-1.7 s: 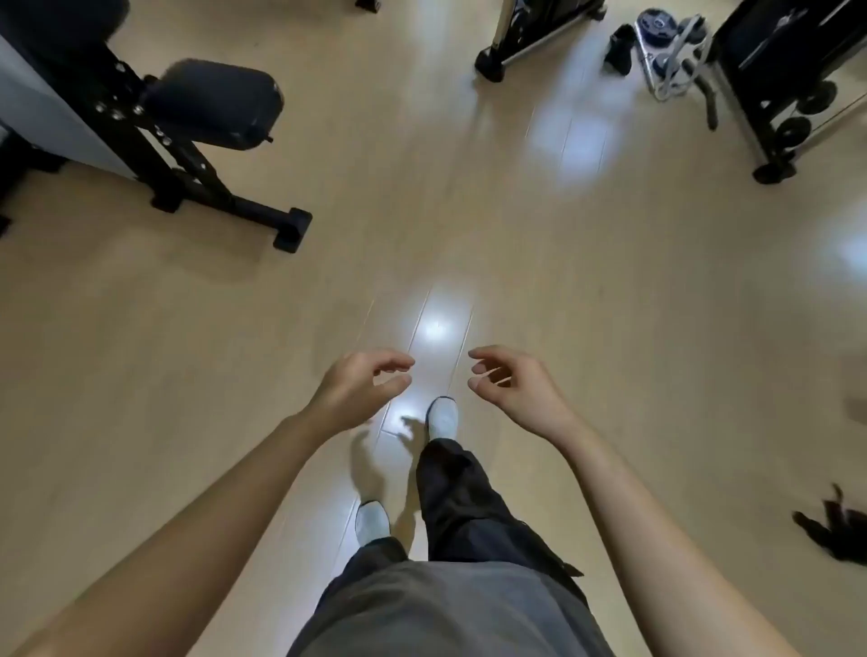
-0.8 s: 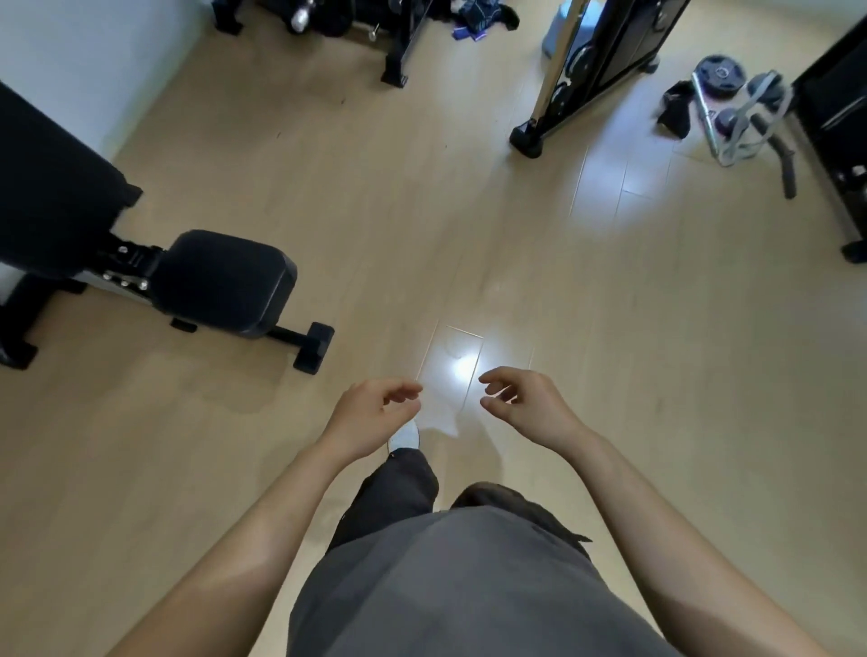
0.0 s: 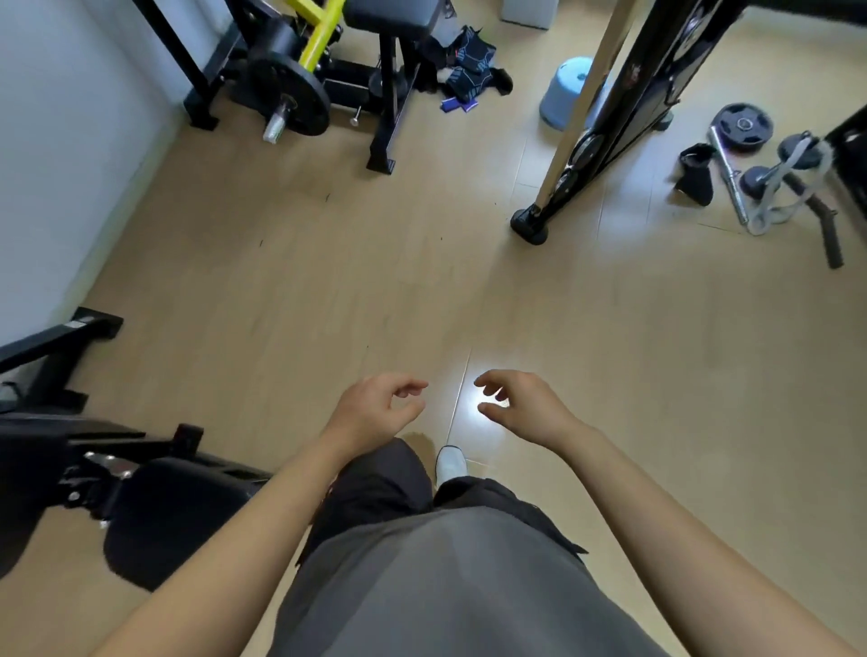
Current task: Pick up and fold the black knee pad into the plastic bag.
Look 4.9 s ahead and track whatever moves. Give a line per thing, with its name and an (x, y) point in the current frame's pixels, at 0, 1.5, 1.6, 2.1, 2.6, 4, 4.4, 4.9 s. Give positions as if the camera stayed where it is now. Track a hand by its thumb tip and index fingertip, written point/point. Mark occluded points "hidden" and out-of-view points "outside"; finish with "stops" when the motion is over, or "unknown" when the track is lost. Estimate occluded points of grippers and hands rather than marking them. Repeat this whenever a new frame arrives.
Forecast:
black knee pad with light blue pattern: (473, 54) (473, 54) (473, 54) (473, 54) (473, 54) (477, 54) (479, 13) outside
left hand: (421, 400)/(425, 388) outside outside outside outside (464, 57)/(454, 63) (467, 20)/(467, 30) outside
right hand: (482, 406)/(477, 385) outside outside outside outside (473, 34)/(471, 32) outside outside

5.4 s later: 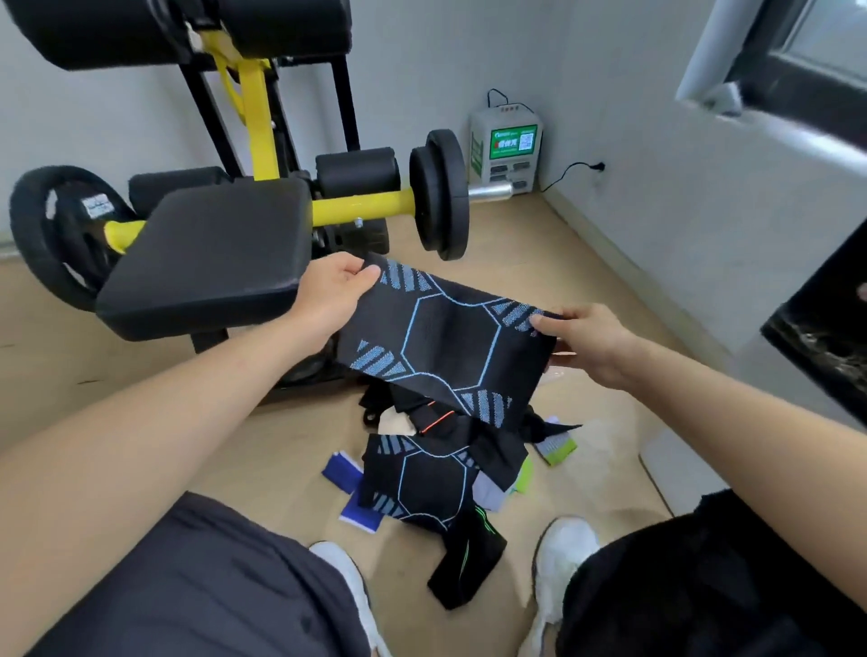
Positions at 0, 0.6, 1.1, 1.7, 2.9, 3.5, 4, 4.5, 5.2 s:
black knee pad with light blue pattern: (444, 344) (461, 322) (494, 335) (475, 340) (489, 332) (487, 344) (496, 401) (501, 395) (547, 389)
translucent plastic zip bag: (444, 339) (444, 339) (444, 339) (444, 339) (444, 339) (444, 339) (444, 339) (462, 345) (474, 335)
left hand: (376, 267)/(376, 277) (471, 308)/(471, 304) (454, 316)/(452, 273) (456, 310)/(448, 309) (475, 343)/(493, 316) (486, 361)/(485, 308) (423, 357)/(430, 329) (443, 326)/(442, 320) (441, 324)/(435, 325)
right hand: (529, 322)/(534, 331) (481, 296)/(466, 306) (516, 323)/(507, 318) (502, 341)/(503, 289) (499, 319)/(506, 292) (497, 339)/(517, 295) (499, 401)/(494, 370) (509, 394)/(487, 364) (550, 382)/(529, 345)

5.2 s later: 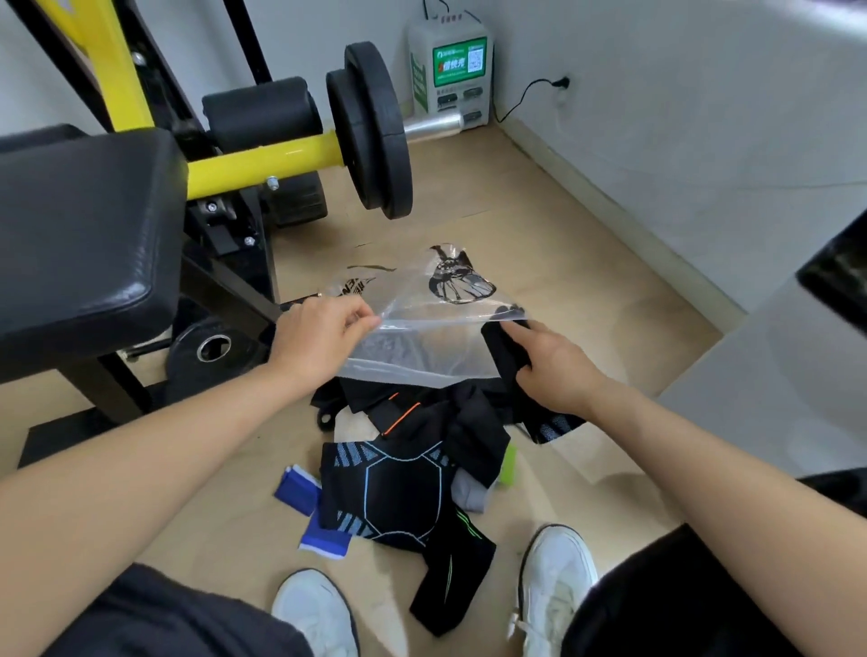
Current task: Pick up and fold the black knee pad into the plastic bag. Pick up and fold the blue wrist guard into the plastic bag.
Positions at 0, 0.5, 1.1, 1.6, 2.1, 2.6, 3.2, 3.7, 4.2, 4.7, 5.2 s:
black knee pad with light blue pattern: (526, 379) (517, 354) (520, 360) (462, 296) (402, 280) (392, 284) (386, 292) (383, 300) stops
black knee pad with light blue pattern: (392, 493) (392, 493) (392, 493) (392, 493) (392, 493) (392, 493) (392, 493) (392, 493) (393, 496) (364, 468) (390, 416)
translucent plastic zip bag: (427, 318) (432, 329) (453, 316) (476, 267) (404, 241) (387, 262) (377, 293) (371, 339) stops
left hand: (380, 313)/(372, 313) (398, 351)/(418, 306) (404, 376)/(411, 256) (441, 349)/(422, 216) (398, 325)/(366, 201) (376, 317)/(354, 200) (344, 332)/(340, 271) (358, 401)/(356, 380) (374, 462)/(370, 441) (330, 439)/(314, 442) (350, 397)/(351, 400)
right hand: (527, 368)/(498, 323) (527, 342)/(512, 288) (527, 356)/(528, 347) (459, 294)/(487, 279) (402, 276)/(422, 251) (444, 343)/(426, 299) (428, 337)/(423, 296) (445, 438)/(448, 426) (431, 470)/(429, 444) (441, 443)/(451, 430) (441, 374)/(444, 378)

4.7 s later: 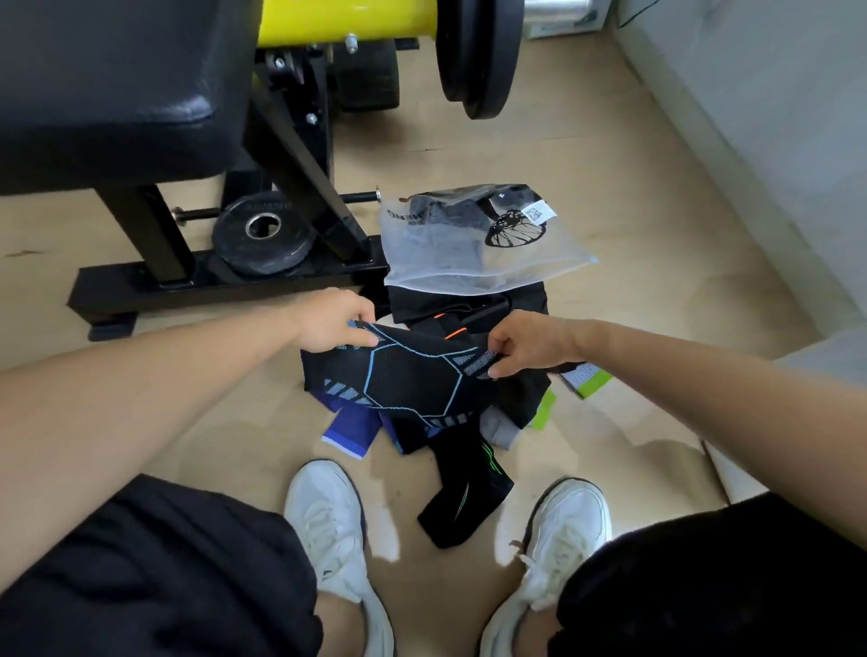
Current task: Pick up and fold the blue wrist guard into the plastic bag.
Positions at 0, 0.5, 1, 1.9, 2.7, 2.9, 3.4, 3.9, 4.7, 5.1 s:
black knee pad with light blue pattern: (406, 378) (460, 325) (468, 339) (499, 325) (498, 294) (505, 276) (530, 270) (525, 190) (507, 286) (524, 309)
left hand: (374, 341)/(359, 340) (415, 296)/(415, 301) (466, 274)/(461, 286) (465, 313)/(461, 285) (476, 279)/(472, 249) (471, 272)/(476, 259) (518, 219)/(531, 183) (510, 172)/(512, 136) (501, 257)/(490, 231) (512, 315)/(523, 266)
right hand: (490, 372)/(506, 360) (527, 291)/(527, 298) (477, 319)/(469, 302) (527, 297)/(527, 287) (525, 294)/(522, 230) (531, 283)/(539, 216) (563, 211)/(558, 199) (558, 136)/(553, 131) (501, 296)/(531, 242) (535, 318)/(563, 251)

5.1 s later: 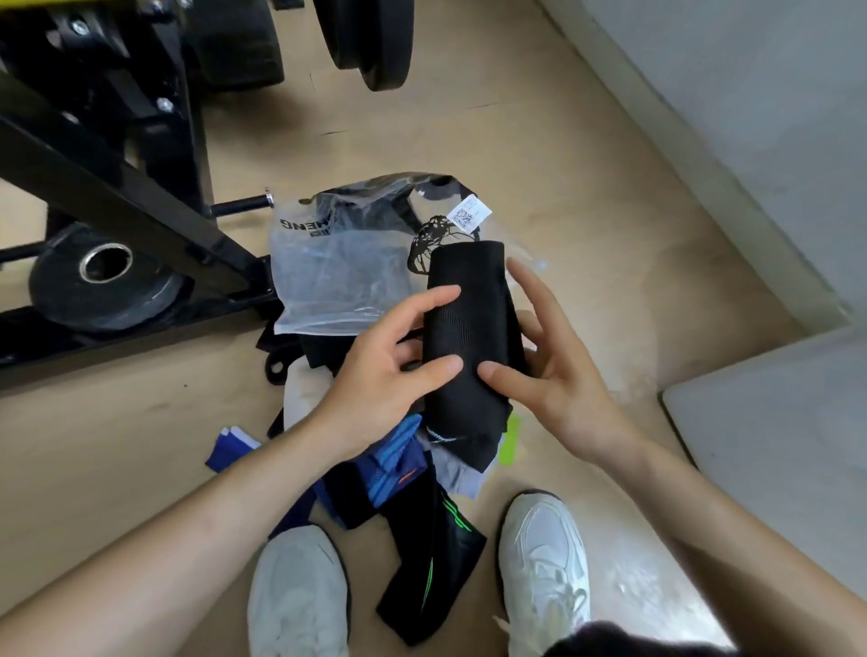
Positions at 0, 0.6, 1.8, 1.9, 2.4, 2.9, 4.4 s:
black knee pad with light blue pattern: (469, 350) (506, 370) (388, 197) (376, 189) (361, 208) (377, 215) (377, 215)
translucent plastic zip bag: (379, 253) (379, 253) (377, 175) (374, 164) (398, 194) (391, 225) (391, 225)
black strap brace with orange stripe: (374, 397) (374, 397) (374, 397) (374, 397) (374, 397) (374, 397) (348, 396)
left hand: (453, 364)/(459, 296) (356, 322)/(374, 325) (329, 211)/(271, 22) (324, 200)/(267, 2) (326, 236)/(293, 81) (363, 388)/(366, 363) (320, 417)/(339, 394)
right hand: (484, 366)/(509, 269) (511, 375)/(501, 313) (373, 176)/(406, 153) (356, 186)/(392, 142) (365, 238)/(362, 209) (469, 415)/(467, 393) (397, 467)/(411, 446)

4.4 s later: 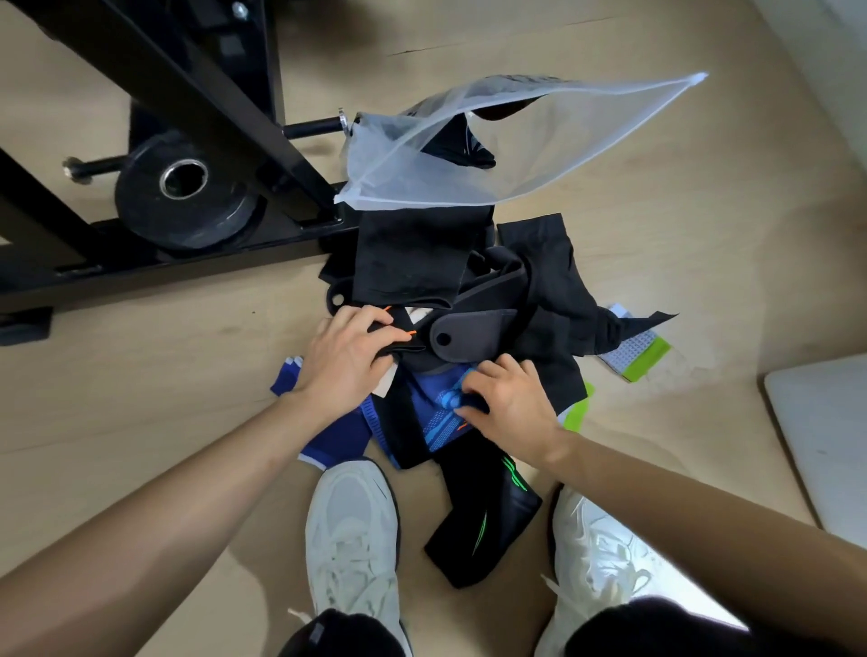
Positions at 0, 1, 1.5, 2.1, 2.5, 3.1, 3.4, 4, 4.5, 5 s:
blue wrist guard with orange stripes and black strap: (431, 409) (475, 393) (467, 360) (474, 358) (476, 357) (487, 361) (486, 361) (494, 362) (484, 378) (489, 374)
black strap brace with orange stripe: (413, 339) (348, 320) stops
left hand: (383, 357)/(404, 336) (450, 364)/(431, 354) (385, 326)/(374, 312) (424, 321)/(420, 297) (580, 337)/(568, 297) (549, 287)/(550, 283) (532, 290)/(536, 283) (485, 269)/(490, 254) (481, 300)/(510, 297) (470, 294)/(484, 296)
right hand: (456, 417)/(473, 398) (522, 433)/(513, 407) (579, 362)/(584, 322) (594, 331)/(603, 334) (577, 349)/(579, 347) (571, 334)/(572, 314) (552, 337)/(558, 316) (572, 344)/(568, 336) (521, 331)/(523, 310) (559, 337)/(565, 342)

